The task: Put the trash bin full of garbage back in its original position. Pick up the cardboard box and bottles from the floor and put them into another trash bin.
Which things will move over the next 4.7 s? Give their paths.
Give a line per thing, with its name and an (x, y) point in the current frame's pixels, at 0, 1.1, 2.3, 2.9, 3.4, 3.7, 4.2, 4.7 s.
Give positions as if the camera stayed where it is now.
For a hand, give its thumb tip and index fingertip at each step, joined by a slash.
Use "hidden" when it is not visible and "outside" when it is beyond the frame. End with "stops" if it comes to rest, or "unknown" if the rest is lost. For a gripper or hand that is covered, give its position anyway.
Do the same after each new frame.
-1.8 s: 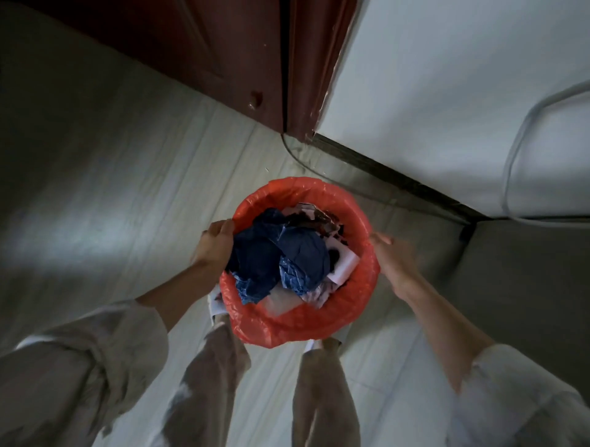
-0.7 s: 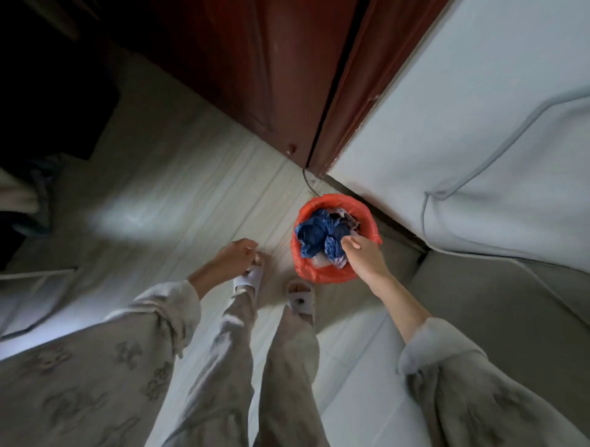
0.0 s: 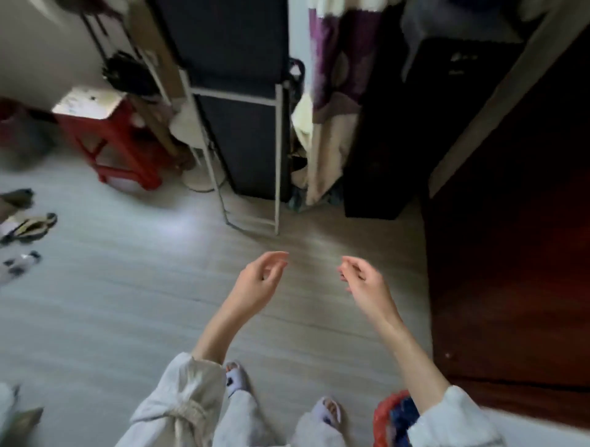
left hand: (283, 263)/(290, 256) outside outside outside outside outside outside outside/(7, 197)
right hand: (342, 264)/(336, 259) outside outside outside outside outside outside (10, 196)/(18, 200)

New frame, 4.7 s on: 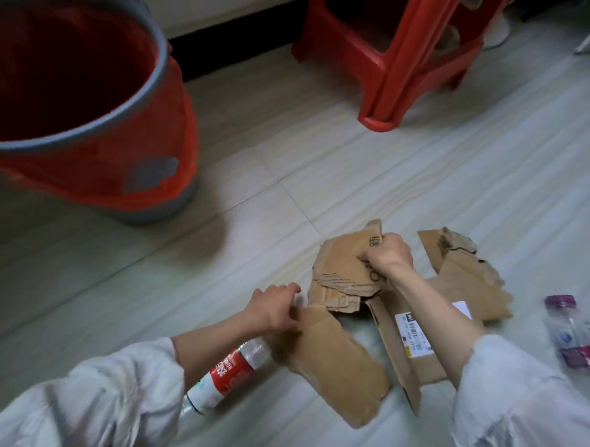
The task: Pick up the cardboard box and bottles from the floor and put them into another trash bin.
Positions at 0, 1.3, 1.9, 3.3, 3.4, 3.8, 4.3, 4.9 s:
gray trash bin with red liner: (88, 101) (88, 101) (88, 101) (97, 141) (93, 142) (110, 142) (101, 152) (111, 117)
flat rounded cardboard piece: (332, 364) outside outside outside outside outside outside outside
folded cardboard piece with black print: (348, 260) (220, 27) (89, 67) (61, 200) (68, 189) stops
ragged cardboard scrap with lettering: (332, 297) (332, 297) (332, 297) (332, 297) (332, 297) (332, 297) (297, 250) (186, 141)
left hand: (303, 321)/(300, 287) outside (64, 195)/(59, 161) (66, 250)/(62, 231) (76, 252)/(72, 238) (131, 246)/(133, 235) (128, 269)/(133, 254) (151, 222)/(156, 212)
right hand: (361, 253)/(376, 247) (243, 59)/(259, 12) (137, 84)/(115, 29) (97, 195)/(111, 190) (110, 207)/(137, 210) (299, 224)/(287, 198) (309, 243)/(306, 234) (217, 82)/(234, 99)

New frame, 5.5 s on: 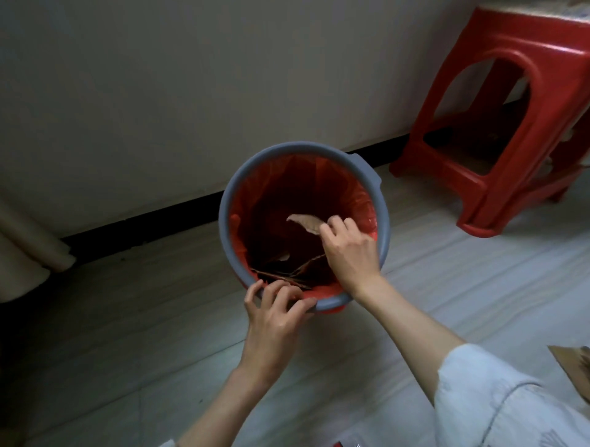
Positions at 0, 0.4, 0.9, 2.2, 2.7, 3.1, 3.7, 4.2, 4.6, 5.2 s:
gray trash bin with red liner: (304, 226) (306, 218) (306, 218) (367, 250) (365, 246) (363, 247) (361, 233) (394, 225) (493, 251) (453, 241)
ragged cardboard scrap with lettering: (309, 226) (291, 247) (296, 261) (359, 295) (362, 273) (334, 245) (339, 272) (411, 279) stops
left hand: (311, 306)/(310, 298) (274, 280)/(256, 250) (266, 282)/(257, 256) (333, 332)/(347, 322) (332, 326)/(346, 318) (332, 328)/(348, 320) (341, 310)/(351, 301) (399, 294)/(396, 285) (459, 318)/(474, 313) (427, 302)/(436, 295)
right hand: (333, 236)/(329, 241) (305, 250)/(303, 245) (331, 296)/(304, 272) (369, 305)/(370, 293) (396, 263)/(386, 259) (361, 246)/(350, 241) (370, 258)/(361, 246) (541, 335)/(524, 331) outside outside

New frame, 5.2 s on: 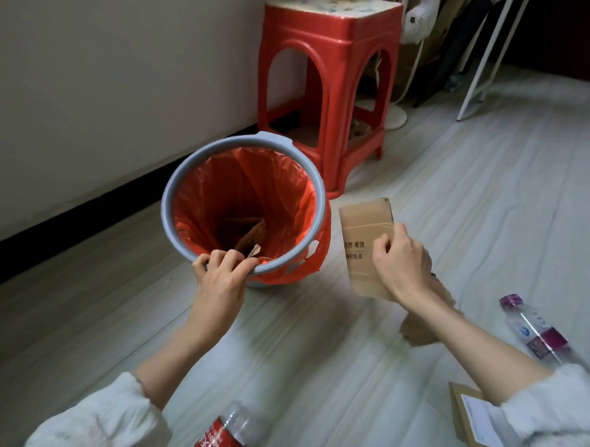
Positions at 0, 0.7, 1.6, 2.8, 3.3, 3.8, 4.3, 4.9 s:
gray trash bin with red liner: (246, 208) (250, 219) (252, 219) (252, 219) (273, 232) (245, 221) (257, 226) (251, 223)
flattened cardboard box with flap and shipping label: (369, 247) (220, 174) (228, 227) (255, 256) (275, 239) (259, 202) (257, 260) (259, 251)
left hand: (247, 266)/(257, 257) (241, 282)/(256, 270) (215, 234)/(199, 224) (241, 259)/(252, 247) (265, 314)/(259, 292) (255, 291)/(253, 282) (257, 302)/(255, 291) (259, 296)/(257, 287)
right hand: (388, 233)/(390, 238) (284, 224)/(264, 214) (298, 264)/(279, 243) (287, 265)/(277, 250) (304, 246)/(304, 236) (297, 206)/(293, 201) (287, 249)/(278, 243) (279, 255)/(278, 240)

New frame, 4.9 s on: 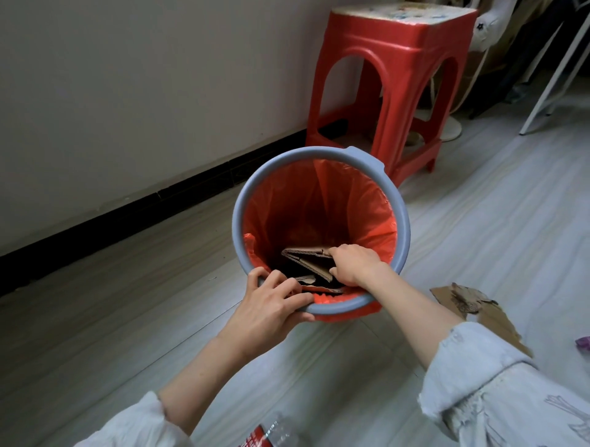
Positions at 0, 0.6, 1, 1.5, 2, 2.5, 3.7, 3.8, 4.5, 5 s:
gray trash bin with red liner: (321, 232) (319, 216) (344, 209) (336, 208) (321, 219) (315, 223) (327, 205) (323, 205) (324, 209) (307, 230)
flattened cardboard box with flap and shipping label: (309, 259) (308, 233) stops
large torn cardboard piece: (498, 324) (498, 324) (498, 324) (496, 335) (463, 158) (312, 200) (339, 211) stops
small torn cardboard scrap: (459, 299) (459, 299) (459, 299) (459, 299) (459, 299) (459, 299) (459, 299) (461, 286) (444, 241) (309, 200)
left hand: (318, 308)/(313, 297) (331, 281)/(322, 273) (326, 266)/(339, 260) (320, 258)/(330, 254) (312, 284)/(322, 277) (305, 295)/(316, 288) (310, 242)/(320, 235) (308, 237)/(316, 231) (309, 263)/(325, 254) (298, 304)/(315, 297)
right hand: (331, 265)/(328, 250) (449, 245)/(441, 242) (482, 317)/(469, 283) (475, 308)/(463, 304) (456, 188)/(455, 183) (334, 218)/(325, 223) (431, 303)/(452, 280) (425, 311)/(445, 286) (431, 259)/(436, 238) (335, 212)/(312, 189)

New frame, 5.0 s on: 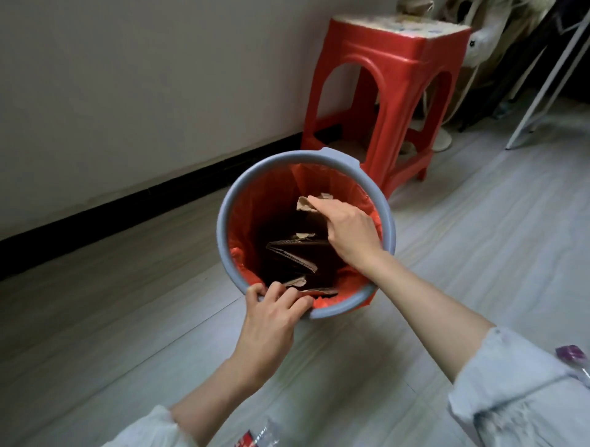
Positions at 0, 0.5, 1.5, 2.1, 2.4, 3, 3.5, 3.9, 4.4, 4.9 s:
gray trash bin with red liner: (306, 234) (318, 250) (492, 271) (465, 249) (458, 250) (443, 260) (452, 269) (442, 253) (445, 252) (448, 245)
small torn cardboard scrap: (313, 204) (299, 241) hidden hidden hidden hidden hidden hidden hidden hidden
flat cardboard package with shipping label: outside outside outside outside (541, 408) (463, 206) (426, 244) (399, 274) (420, 246) (442, 241)
left hand: (293, 308)/(310, 301) (283, 322)/(301, 318) (448, 344)/(475, 344) (432, 306)/(464, 302) (420, 305)/(448, 299) (410, 332)/(425, 331) (413, 335)/(424, 340) (407, 322)/(422, 323) (411, 319)/(428, 319) (437, 298)/(450, 289)
right hand: (332, 216)/(310, 192) (305, 250)/(312, 243) outside/(529, 424) outside/(519, 442) (549, 364)/(544, 351) (495, 216)/(514, 205) (468, 256)/(449, 234) (434, 277)/(409, 270) (445, 255)/(428, 246) (580, 359)/(585, 335)

